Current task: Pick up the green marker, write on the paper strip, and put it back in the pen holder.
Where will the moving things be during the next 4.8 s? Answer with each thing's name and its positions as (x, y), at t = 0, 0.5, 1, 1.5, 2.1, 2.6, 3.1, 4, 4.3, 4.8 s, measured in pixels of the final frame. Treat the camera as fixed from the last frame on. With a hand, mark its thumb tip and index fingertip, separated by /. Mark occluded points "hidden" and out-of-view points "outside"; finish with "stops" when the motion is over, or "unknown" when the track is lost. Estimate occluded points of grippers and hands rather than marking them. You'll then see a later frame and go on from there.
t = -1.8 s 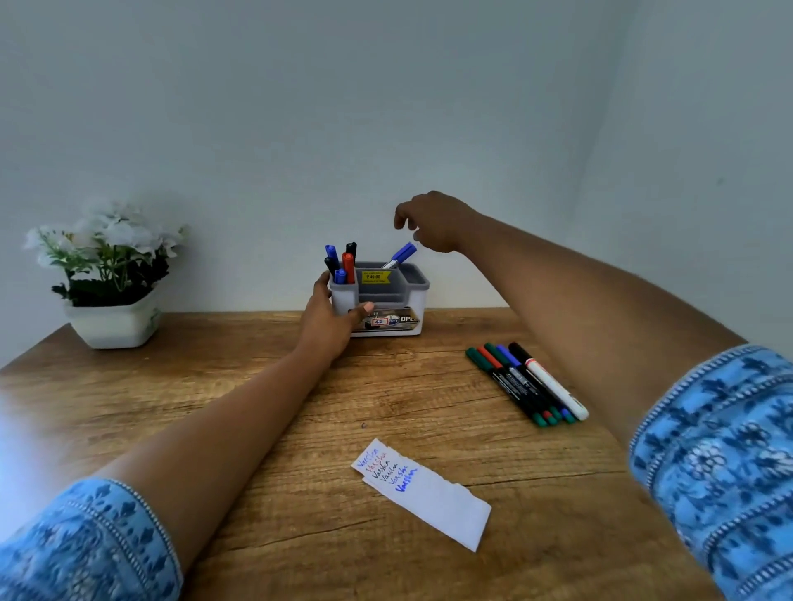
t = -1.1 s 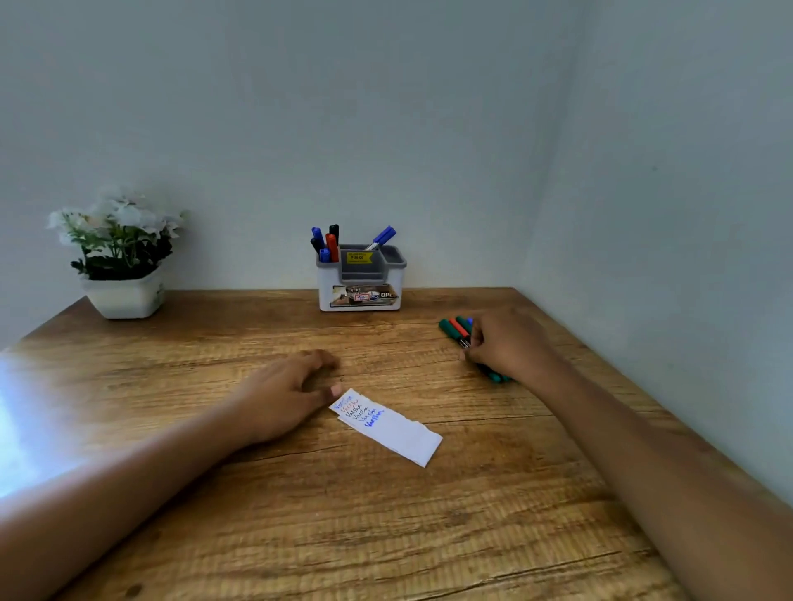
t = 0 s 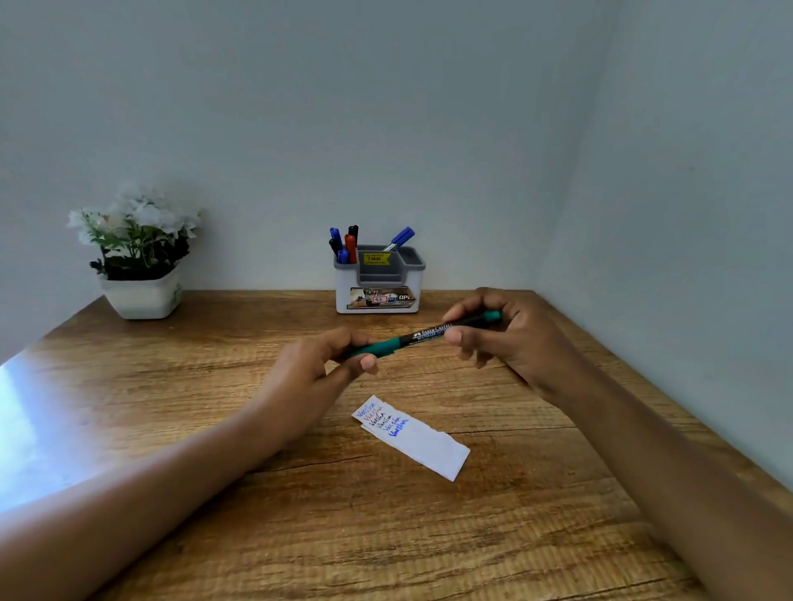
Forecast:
green marker with black barrel: (421, 336) (445, 319) (440, 325) (444, 319) (521, 308) (468, 384) (460, 384) (462, 378) stops
green marker cap: (375, 349) (402, 341) (408, 341) (407, 340) (372, 424) (377, 462) stops
left hand: (380, 355)/(384, 349) (401, 356)/(404, 345) (401, 353)/(405, 352) (393, 349)/(406, 365) (370, 427)/(389, 403) (364, 457)/(393, 435) stops
right hand: (444, 340)/(443, 323) (425, 318)/(418, 323) (428, 312)/(423, 328) (437, 304)/(430, 318) (478, 309)/(486, 310) (414, 422)/(410, 416) (410, 425)/(406, 422) (412, 418)/(412, 421) (412, 417)/(410, 419) (412, 409)/(414, 413)

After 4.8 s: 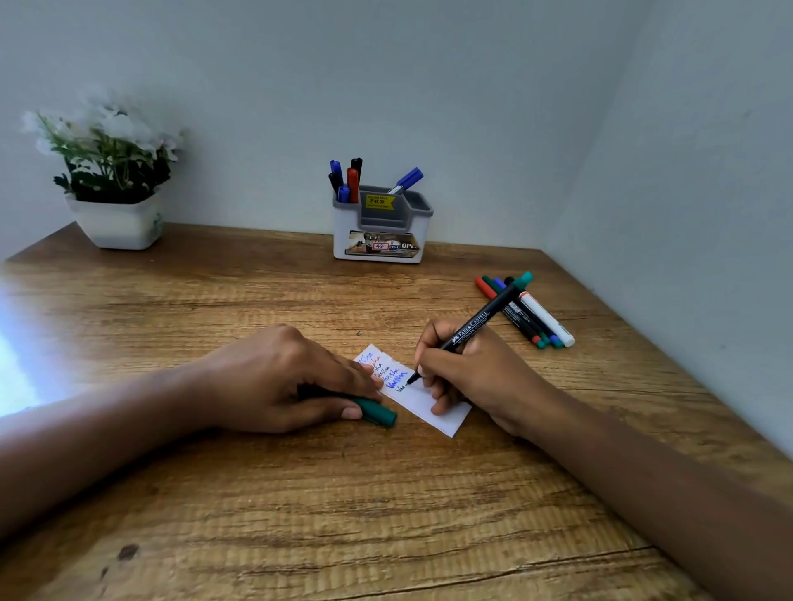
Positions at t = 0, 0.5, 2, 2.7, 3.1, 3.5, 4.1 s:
green marker with black barrel: (470, 328) (469, 329) (516, 277) (459, 301) (469, 291) (552, 184) (432, 186)
green marker cap: (373, 411) (374, 411) (374, 313) (394, 321) (403, 313) (511, 244) hidden
left hand: (360, 406)/(388, 385) (358, 405)/(387, 386) (375, 327)/(383, 309) (373, 329)/(388, 328) (387, 324)/(399, 316) (371, 272)/(344, 222) (366, 235)/(330, 193)
right hand: (413, 361)/(415, 364) (411, 360)/(414, 361) (462, 279)/(438, 278) (417, 314)/(422, 310) (423, 302)/(422, 304) (530, 176)/(507, 205) (448, 174)/(445, 168)

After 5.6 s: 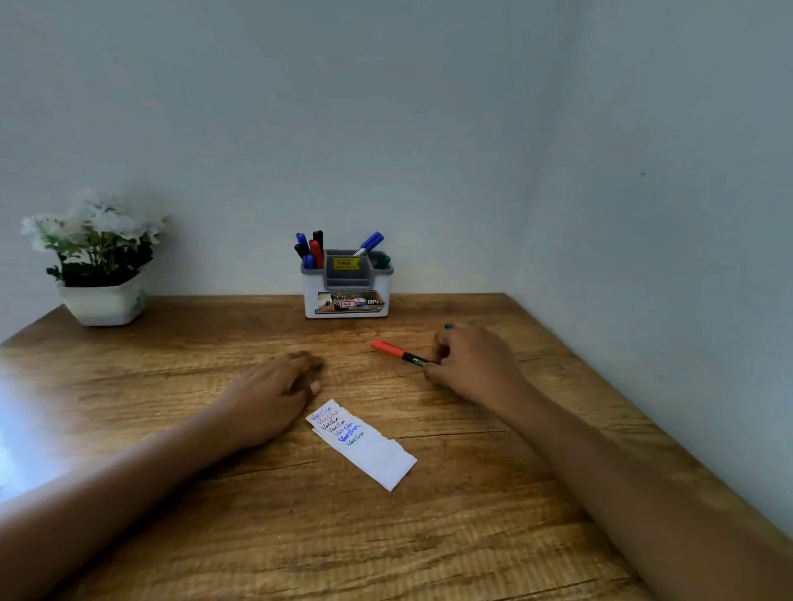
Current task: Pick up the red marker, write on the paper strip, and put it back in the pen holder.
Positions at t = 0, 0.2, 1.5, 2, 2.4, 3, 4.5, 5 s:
red marker with black barrel: (421, 362) (390, 367) (397, 346) (480, 303) (433, 352) (408, 387) (407, 382) (409, 379)
red marker cap: (388, 348) (350, 357) (349, 360) (334, 340) (327, 388) (315, 465) stops
left hand: (324, 379)/(326, 346) (331, 370)/(332, 328) (356, 369)/(360, 367) (339, 350)/(343, 344) unknown
right hand: (421, 367)/(431, 359) (397, 377)/(398, 365) (387, 342)/(385, 336) (481, 282)/(468, 295) (396, 365)/(398, 362) (366, 427)/(363, 431) (365, 419)/(370, 428) (367, 414)/(374, 425)

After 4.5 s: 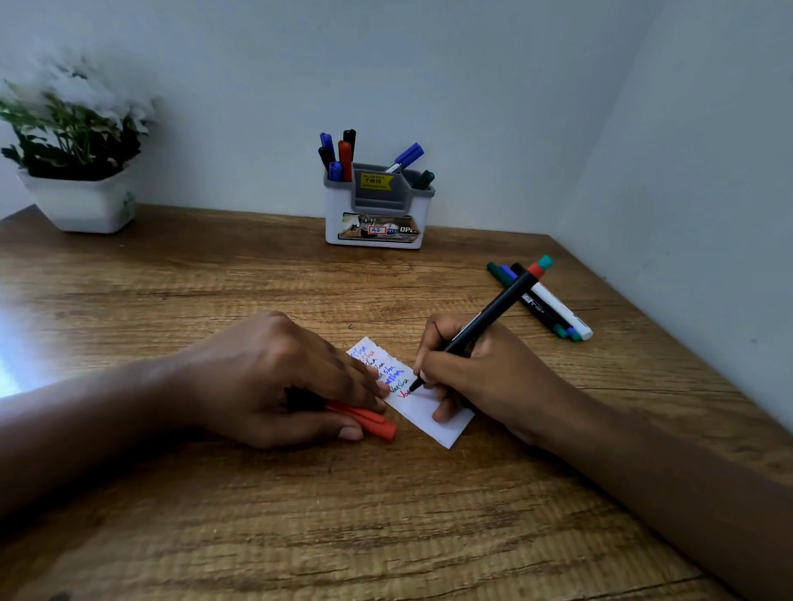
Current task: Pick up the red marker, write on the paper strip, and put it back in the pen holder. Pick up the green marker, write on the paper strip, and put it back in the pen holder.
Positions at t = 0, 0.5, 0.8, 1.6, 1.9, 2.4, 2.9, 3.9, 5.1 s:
red marker with black barrel: (482, 322) (486, 319) (485, 316) (509, 302) (520, 299) (480, 302) (472, 291) (458, 138) (436, 180)
red marker cap: (365, 421) (367, 420) (366, 421) (365, 417) (363, 342) (361, 320) (388, 298) hidden hidden
left hand: (370, 413)/(387, 393) (368, 419)/(385, 392) (368, 421)/(384, 394) (365, 415)/(383, 397) (366, 358)/(398, 331) (361, 319)/(375, 325) (397, 308)/(405, 292) (370, 221)/(324, 173) (366, 238)/(323, 185)
right hand: (413, 364)/(420, 375) (416, 359)/(426, 372) (414, 355)/(426, 370) (432, 318)/(444, 321) (436, 310)/(435, 298) (432, 303)/(440, 303) (419, 295)/(427, 291) (464, 121)/(491, 107) (525, 305)/(539, 297)

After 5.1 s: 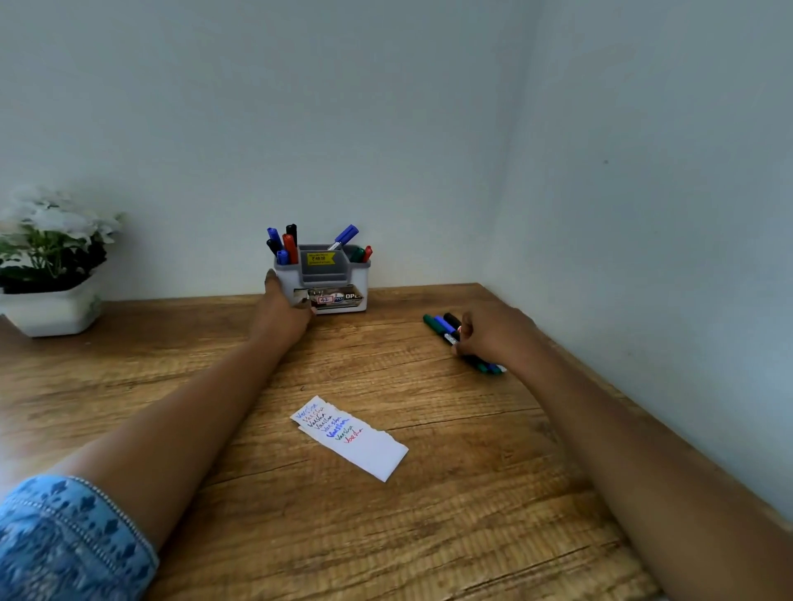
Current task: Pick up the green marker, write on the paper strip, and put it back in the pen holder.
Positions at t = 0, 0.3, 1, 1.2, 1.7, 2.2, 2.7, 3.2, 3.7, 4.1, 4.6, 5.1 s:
green marker with black barrel: (455, 344) (443, 346) (394, 306) (392, 301) (395, 306) (448, 313) (421, 372) (413, 382) (412, 380) (416, 376) stops
green marker cap: (434, 325) (411, 329) (349, 329) (354, 321) (367, 321) (341, 362) (331, 483) stops
left hand: (314, 308)/(273, 267) (309, 316)/(259, 282) (337, 335)/(345, 347) (344, 326)/(346, 349) (360, 327)/(361, 352) (338, 360)/(340, 357) (313, 472)/(339, 456) (315, 469)/(341, 450) stops
right hand: (453, 349)/(464, 340) (438, 347)/(451, 345) (368, 316)/(365, 308) (372, 295)/(367, 304) (380, 288)/(376, 305) (417, 298)/(426, 307) (372, 409)/(369, 405) (367, 429)/(363, 426) (367, 425)/(363, 424) (371, 418)/(368, 420) (369, 419)/(366, 421) (369, 412)/(369, 417)

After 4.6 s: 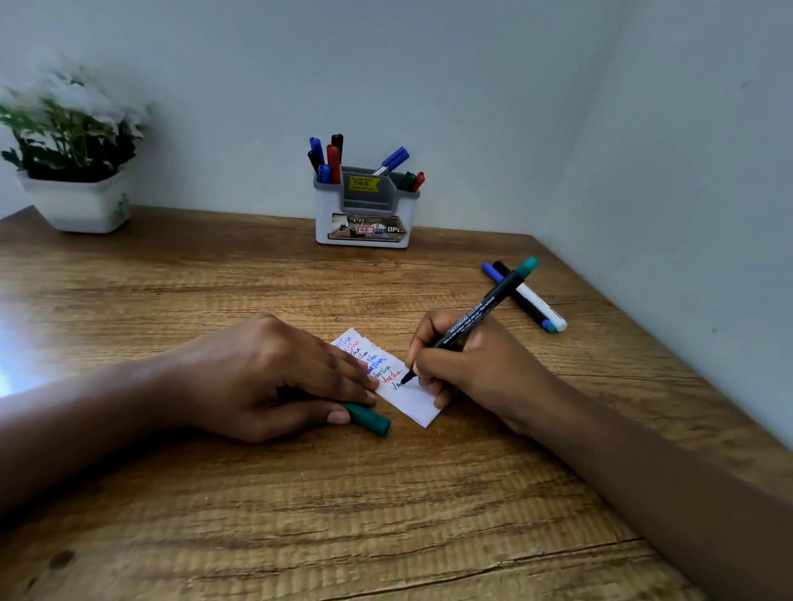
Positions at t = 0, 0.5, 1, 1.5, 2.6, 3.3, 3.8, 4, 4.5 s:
green marker with black barrel: (470, 320) (473, 318) (475, 314) (478, 310) (484, 282) (461, 289) (503, 234) (522, 137) (424, 163)
green marker cap: (367, 419) (366, 419) (366, 419) (366, 418) (363, 305) (400, 307) (436, 248) (480, 194) hidden
left hand: (348, 406)/(382, 391) (349, 408)/(382, 393) (349, 409)/(383, 393) (351, 408)/(381, 392) (349, 300)/(362, 320) (382, 299)/(391, 326) (335, 233)/(350, 236) (338, 224)/(301, 189) (349, 222)/(318, 179)
right hand: (411, 360)/(407, 363) (411, 353)/(410, 359) (411, 352)/(417, 359) (414, 342)/(421, 354) (441, 281)/(445, 286) (422, 284)/(432, 295) (469, 241)/(455, 235) (495, 141)/(482, 157) (439, 146)/(448, 149)

